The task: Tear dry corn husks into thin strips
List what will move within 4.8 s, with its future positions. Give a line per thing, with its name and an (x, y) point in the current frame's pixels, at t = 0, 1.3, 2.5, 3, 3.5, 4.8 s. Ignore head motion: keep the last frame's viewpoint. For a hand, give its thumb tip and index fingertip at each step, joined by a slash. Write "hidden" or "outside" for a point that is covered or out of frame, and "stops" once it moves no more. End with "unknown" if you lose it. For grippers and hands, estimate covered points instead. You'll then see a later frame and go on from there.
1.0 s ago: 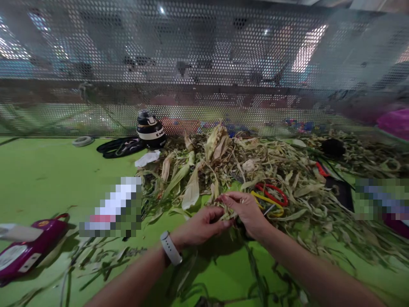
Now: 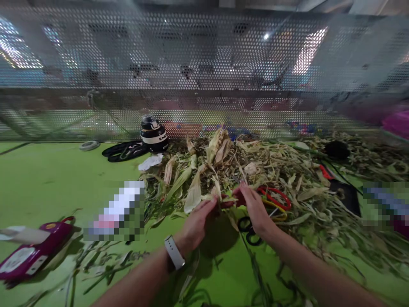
small dry corn husk piece: (224, 203) (214, 205) (215, 202) (223, 202) (222, 203) (218, 203)
left hand: (218, 199)/(224, 198) (210, 197)/(214, 197) (214, 195)/(219, 205) (212, 197)/(218, 197) (221, 201)/(222, 206) (220, 199)/(218, 197)

